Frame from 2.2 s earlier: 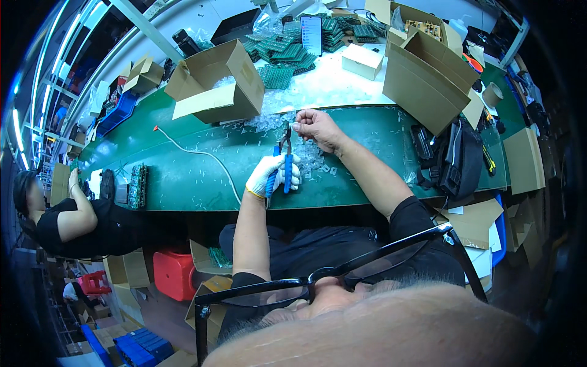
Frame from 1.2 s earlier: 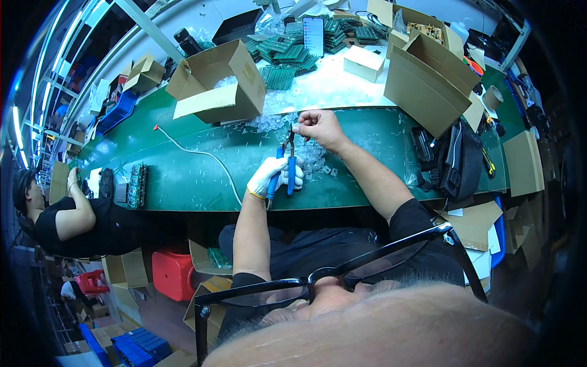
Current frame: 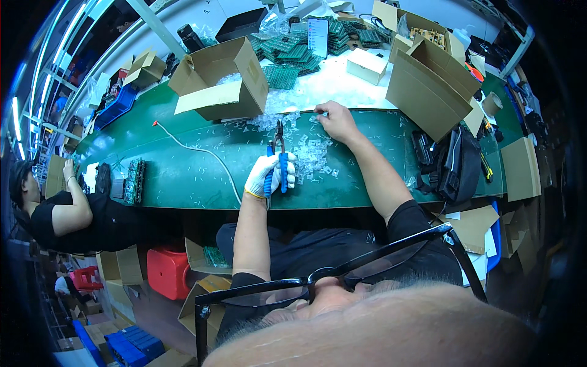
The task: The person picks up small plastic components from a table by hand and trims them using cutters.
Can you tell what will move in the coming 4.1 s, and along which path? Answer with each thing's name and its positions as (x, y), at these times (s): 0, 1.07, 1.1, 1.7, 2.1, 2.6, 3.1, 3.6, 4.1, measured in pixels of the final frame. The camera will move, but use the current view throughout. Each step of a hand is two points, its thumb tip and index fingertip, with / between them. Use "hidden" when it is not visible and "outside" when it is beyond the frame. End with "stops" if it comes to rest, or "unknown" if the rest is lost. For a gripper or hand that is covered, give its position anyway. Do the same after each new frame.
small clear plastic piece: (318, 115) (300, 123) (299, 123) (297, 125) (302, 128) hidden hidden hidden hidden
small clear plastic piece: hidden hidden hidden hidden hidden hidden (301, 117) (291, 127) (295, 132)
left hand: (277, 156)/(294, 157) (289, 155)/(301, 161) (289, 154)/(301, 161) (290, 158)/(299, 161) (279, 155)/(293, 157) (262, 149)/(291, 152) (267, 150)/(295, 153) (277, 156)/(289, 159) (287, 166)/(288, 166)
right hand: (315, 122)/(313, 116) (302, 122)/(300, 110) (302, 121)/(301, 109) (301, 124)/(300, 113) (303, 123)/(302, 115) (297, 127)/(291, 122) (301, 121)/(301, 119) (295, 125)/(292, 116) (296, 130)/(293, 119)

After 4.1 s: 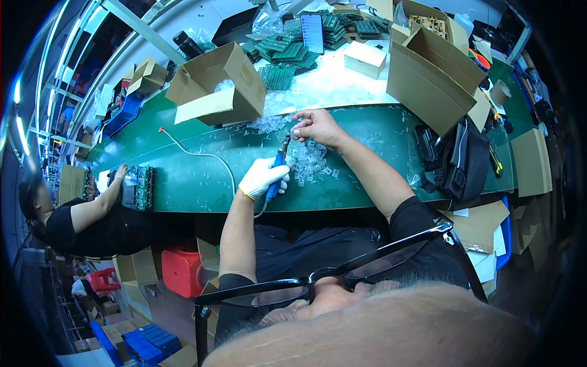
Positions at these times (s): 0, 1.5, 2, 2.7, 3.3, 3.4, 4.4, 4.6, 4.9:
left hand: (287, 168)/(289, 167) (278, 161)/(288, 163) (277, 161)/(290, 164) (282, 165)/(287, 169) (277, 157)/(285, 160) (277, 157)/(285, 160) (275, 159)/(288, 162) (276, 161)/(288, 163) (282, 164)/(288, 166)
right hand: (295, 132)/(292, 119) (298, 117)/(297, 114) (289, 129)/(288, 125) (289, 131)/(289, 129) (301, 124)/(298, 117) (300, 119)/(295, 111) (288, 126)/(286, 123) stops

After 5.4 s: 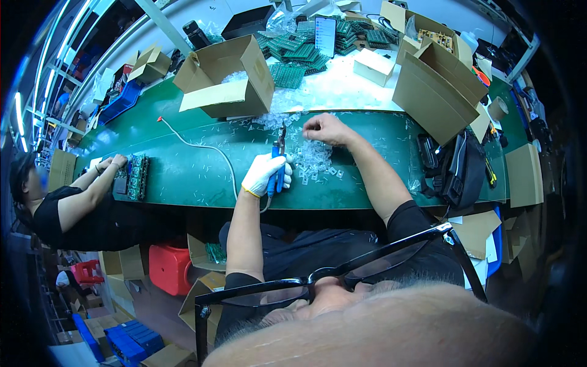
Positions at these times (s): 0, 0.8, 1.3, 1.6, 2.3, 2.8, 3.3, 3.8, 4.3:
small clear plastic piece: hidden (308, 113) (298, 121) (301, 122) (298, 125) (295, 125) (294, 128) (301, 140) hidden
right hand: (304, 137)/(305, 132) (309, 116)/(310, 111) (302, 119)/(299, 115) (303, 119)/(301, 115) (302, 122)/(295, 116) (298, 123)/(292, 115) (296, 124)/(296, 114) (302, 142)/(301, 135) (311, 118)/(310, 114)

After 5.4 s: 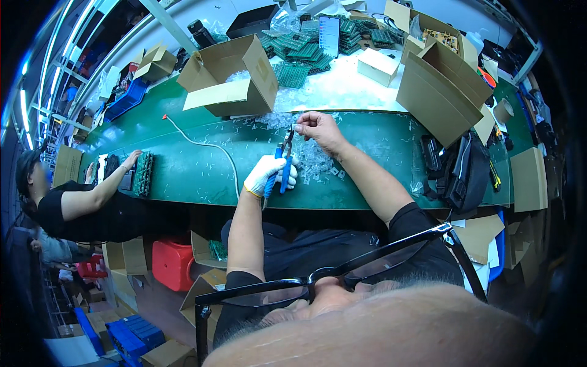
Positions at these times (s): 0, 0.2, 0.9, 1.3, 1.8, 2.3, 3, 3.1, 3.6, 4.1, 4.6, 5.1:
small clear plastic piece: (296, 128) (294, 127) (308, 141) hidden hidden hidden hidden hidden hidden hidden hidden hidden
small clear plastic piece: hidden hidden hidden hidden hidden hidden hidden hidden hidden (312, 112) (299, 124) (299, 123)
right hand: (295, 128)/(296, 124) (294, 129)/(295, 125) (310, 143)/(309, 137) (324, 118)/(321, 114) (302, 127)/(299, 125) (299, 127)/(299, 124) (300, 129)/(301, 124) (302, 129)/(302, 125) (304, 114)/(302, 105) (312, 117)/(315, 117) (305, 115)/(299, 122) (302, 120)/(297, 126)

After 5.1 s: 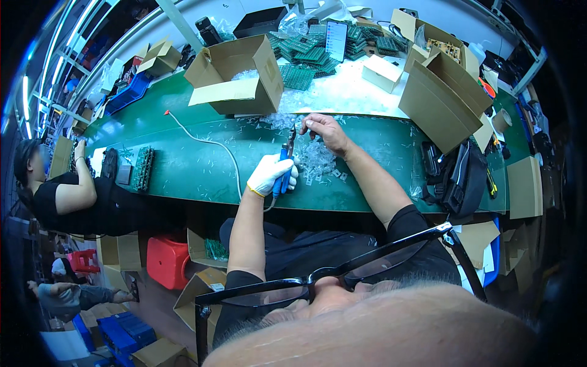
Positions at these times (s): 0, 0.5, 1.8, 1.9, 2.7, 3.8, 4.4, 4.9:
left hand: (291, 161)/(297, 162) (296, 163)/(299, 164) (288, 157)/(294, 159) (286, 157)/(293, 159) (286, 154)/(294, 158) (293, 161)/(298, 164) (280, 155)/(289, 155) (281, 153)/(292, 155)
right hand: (307, 122)/(301, 127) (303, 128)/(301, 124) (309, 142)/(311, 137) (310, 142)/(311, 137) (306, 120)/(303, 118) (301, 127)/(303, 128) (304, 124)/(303, 116) (309, 126)/(306, 119)

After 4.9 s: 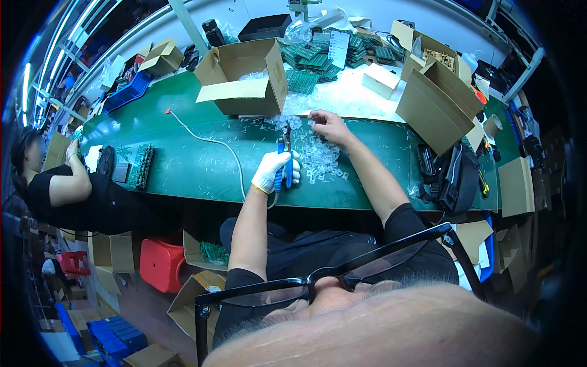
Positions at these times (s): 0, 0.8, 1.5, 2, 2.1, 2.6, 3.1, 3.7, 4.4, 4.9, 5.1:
small clear plastic piece: (311, 122) (309, 128) (309, 128) (307, 128) (306, 128) (306, 131) (312, 141) hidden hidden hidden hidden
left hand: (286, 152)/(296, 155) (293, 156)/(302, 160) (292, 156)/(302, 161) (294, 157)/(303, 161) (294, 157)/(302, 161) (298, 161)/(303, 164) (290, 154)/(296, 156) (292, 151)/(300, 153) (292, 155)/(302, 160) stops
right hand: (313, 128)/(309, 122) (312, 130)/(305, 126) (310, 127)/(307, 119) (309, 124)/(307, 122) (308, 124)/(306, 123) (308, 125)/(307, 125) (313, 145)/(315, 139) (308, 121)/(304, 116) (305, 130)/(307, 127) stops

